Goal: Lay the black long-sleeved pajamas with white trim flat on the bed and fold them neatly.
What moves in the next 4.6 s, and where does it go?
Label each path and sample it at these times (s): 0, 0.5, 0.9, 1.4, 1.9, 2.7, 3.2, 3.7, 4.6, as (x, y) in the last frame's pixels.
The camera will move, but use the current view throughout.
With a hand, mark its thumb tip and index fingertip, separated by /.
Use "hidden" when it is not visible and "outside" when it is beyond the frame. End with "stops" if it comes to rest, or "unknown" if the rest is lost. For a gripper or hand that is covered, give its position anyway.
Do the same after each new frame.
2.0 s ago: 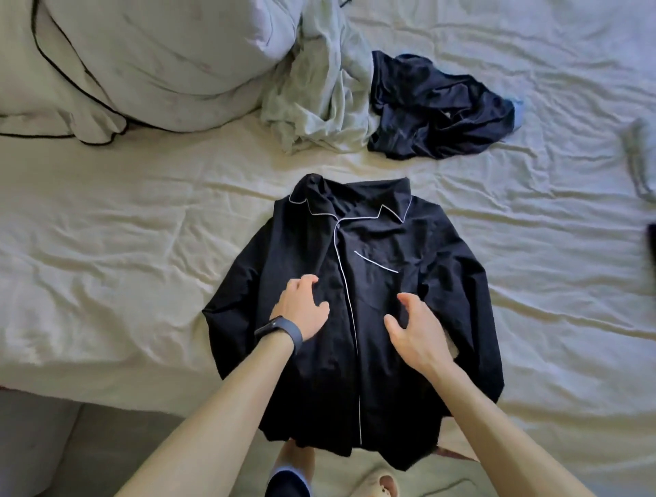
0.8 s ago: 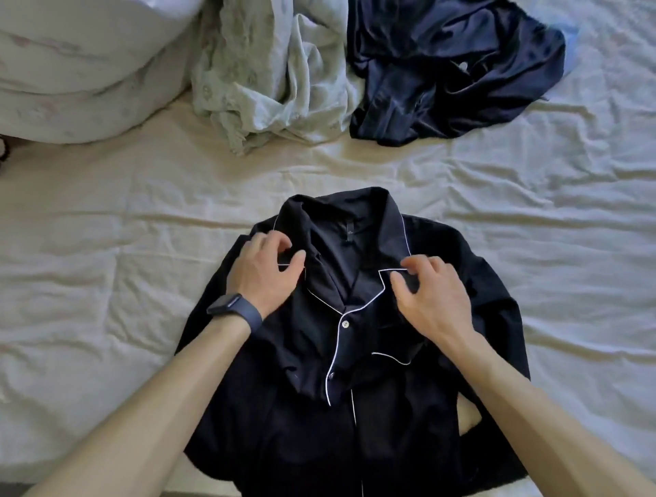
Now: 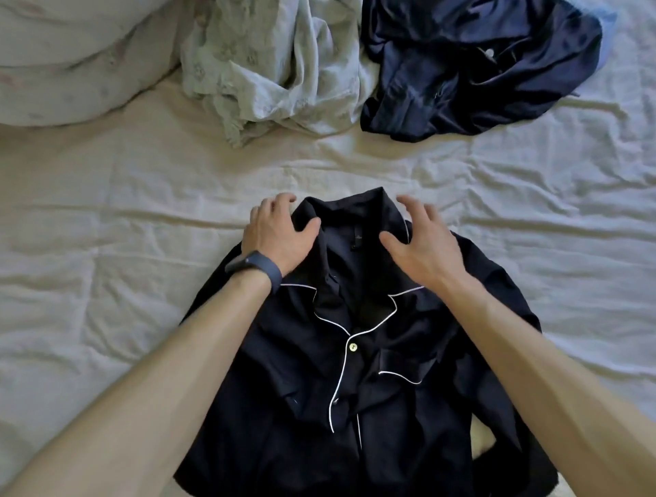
black pajama shirt with white trim: (354, 395) (349, 386) (350, 379) (350, 384) (354, 332) (352, 335) (352, 363) (346, 398) (365, 409)
left hand: (316, 223)/(296, 210) (283, 231)/(295, 209) (316, 181)/(314, 185) (279, 225)/(270, 225) (305, 202)/(284, 171) outside outside outside (408, 446)/(435, 405)
right hand: (385, 232)/(394, 208) (419, 208)/(412, 196) (406, 189)/(402, 178) (454, 241)/(462, 238) (456, 238)/(483, 216) outside/(404, 494) outside outside outside

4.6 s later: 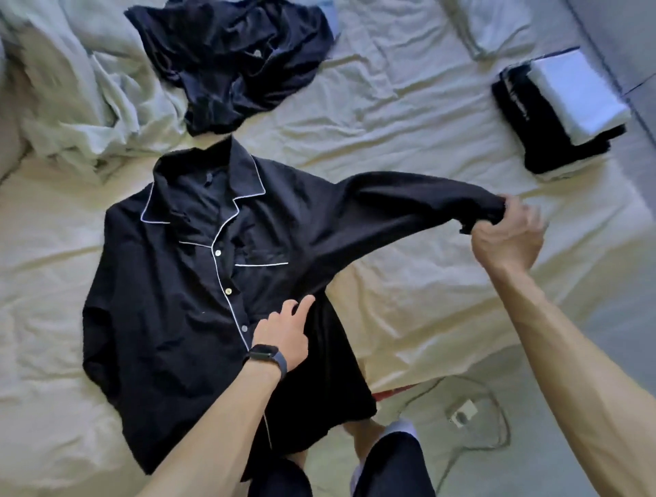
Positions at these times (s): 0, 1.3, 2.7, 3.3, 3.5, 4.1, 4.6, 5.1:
black pajama shirt with white trim: (238, 307) (276, 260) (304, 264) (296, 276) (319, 268) (291, 258) (337, 265) (271, 272)
left hand: (297, 330)/(309, 295) (393, 190)/(387, 182) (455, 276)/(446, 258) (447, 259)/(438, 255) (456, 257)/(451, 259) (440, 232)/(434, 216) (418, 123)/(414, 111) (390, 262)/(382, 225)
right hand: (485, 226)/(496, 208) (469, 208)/(483, 213) (526, 208)/(547, 202) (533, 225)/(534, 220) (573, 239)/(570, 233) (538, 255)/(549, 260) (567, 97)/(575, 102) (431, 222)/(431, 193)

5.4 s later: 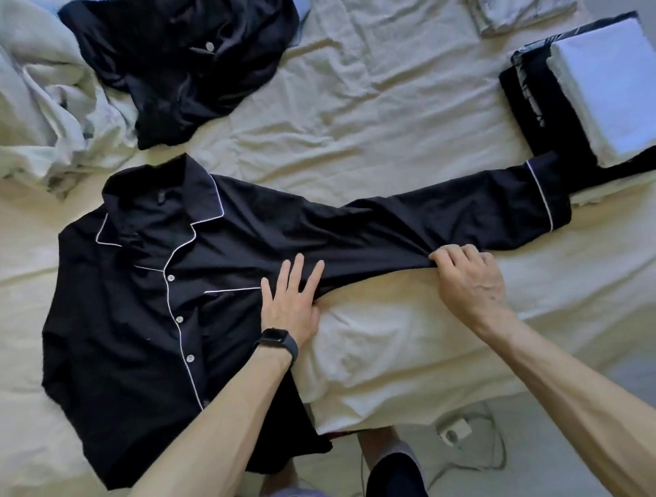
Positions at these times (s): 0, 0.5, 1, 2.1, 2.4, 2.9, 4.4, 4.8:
black pajama shirt with white trim: (190, 333) (185, 331) (184, 333) (188, 349) (180, 352) (175, 348) (43, 379) (25, 389)
left hand: (312, 305)/(316, 259) (257, 410)/(244, 375) (128, 450)/(109, 451) (103, 429)/(106, 437) outside (84, 426)/(87, 426) outside outside
right hand: (462, 277)/(444, 264) (318, 372)/(338, 347) (280, 439)/(290, 432) (144, 435)/(132, 397) (138, 422)/(145, 378) (108, 427)/(139, 380) outside outside

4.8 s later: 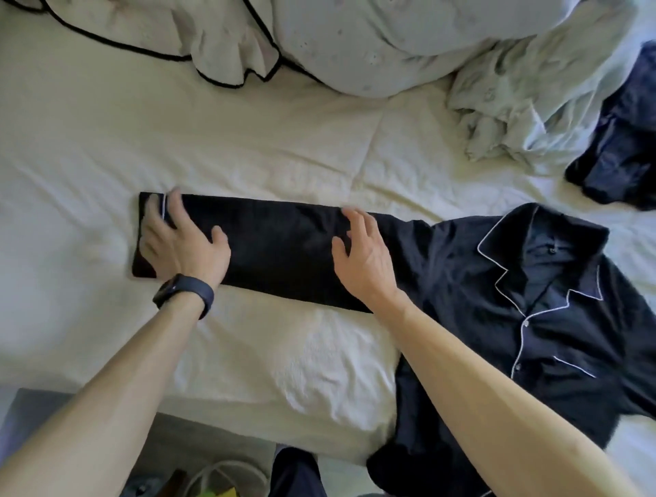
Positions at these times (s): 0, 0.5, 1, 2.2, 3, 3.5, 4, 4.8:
black pajama shirt with white trim: (523, 374) (517, 379) (513, 358) (505, 352) (484, 355) (486, 358) (482, 353) (485, 358)
left hand: (211, 230)/(172, 199) (470, 246)/(473, 214) (488, 197)/(474, 189) (399, 438)/(388, 442) (379, 459)/(370, 464) (383, 450)/(373, 453) (402, 470)/(383, 454) (396, 487)/(375, 484)
right hand: (336, 236)/(342, 208) (616, 306)/(620, 290) (634, 257)/(629, 252) outside outside outside outside outside

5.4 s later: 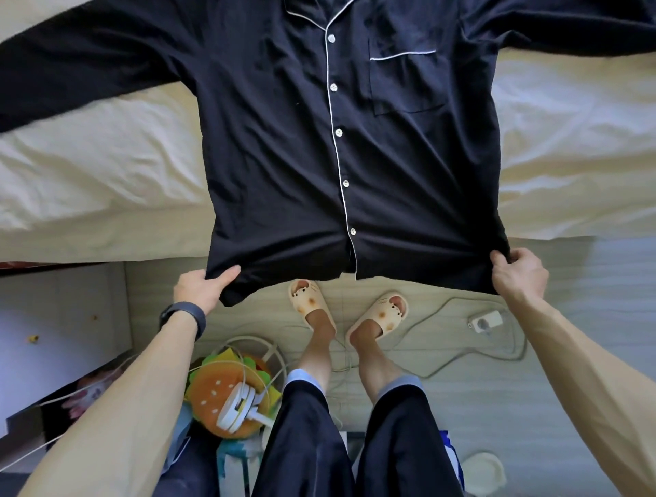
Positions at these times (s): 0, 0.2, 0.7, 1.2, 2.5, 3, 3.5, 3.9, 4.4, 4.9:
black pajama shirt with white trim: (340, 111) (340, 111) (343, 120) (343, 120) (343, 120) (343, 87) (418, 17) outside (411, 17) (343, 103)
left hand: (238, 266)/(224, 289) (242, 273)/(226, 283) (314, 187)/(293, 160) outside (337, 78)/(325, 49) (572, 29)/(553, 23) outside outside outside (268, 106)/(252, 120)
right hand: (495, 252)/(498, 259) (504, 259)/(507, 259) (402, 190)/(413, 157) outside (411, 78)/(433, 41) outside outside outside outside (337, 194)/(315, 180)

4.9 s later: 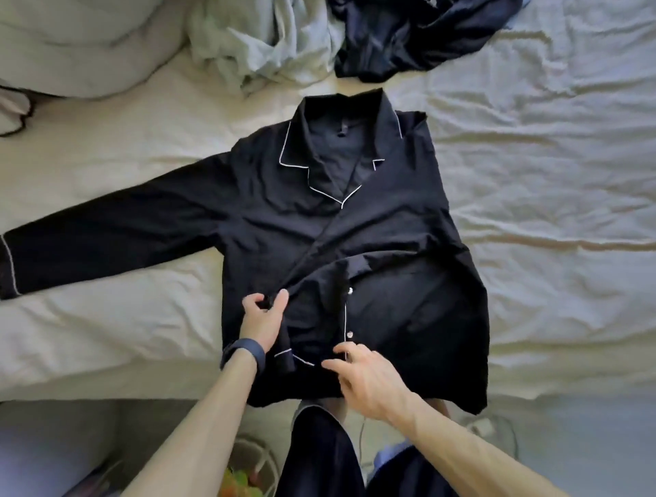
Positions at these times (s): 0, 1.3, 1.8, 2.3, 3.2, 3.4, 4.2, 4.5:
left hand: (284, 294)/(269, 298) (309, 286)/(308, 266) (416, 147)/(401, 132) (433, 131)/(420, 136) (378, 294)/(364, 257) (353, 342)/(325, 299) (236, 329)/(204, 301) (100, 294)/(68, 299)
right hand: (343, 380)/(323, 359) (409, 278)/(415, 280) (462, 231)/(459, 234) (472, 229)/(474, 232) (406, 285)/(425, 275) (345, 305)/(357, 269) (278, 321)/(268, 273) (138, 258)/(123, 228)

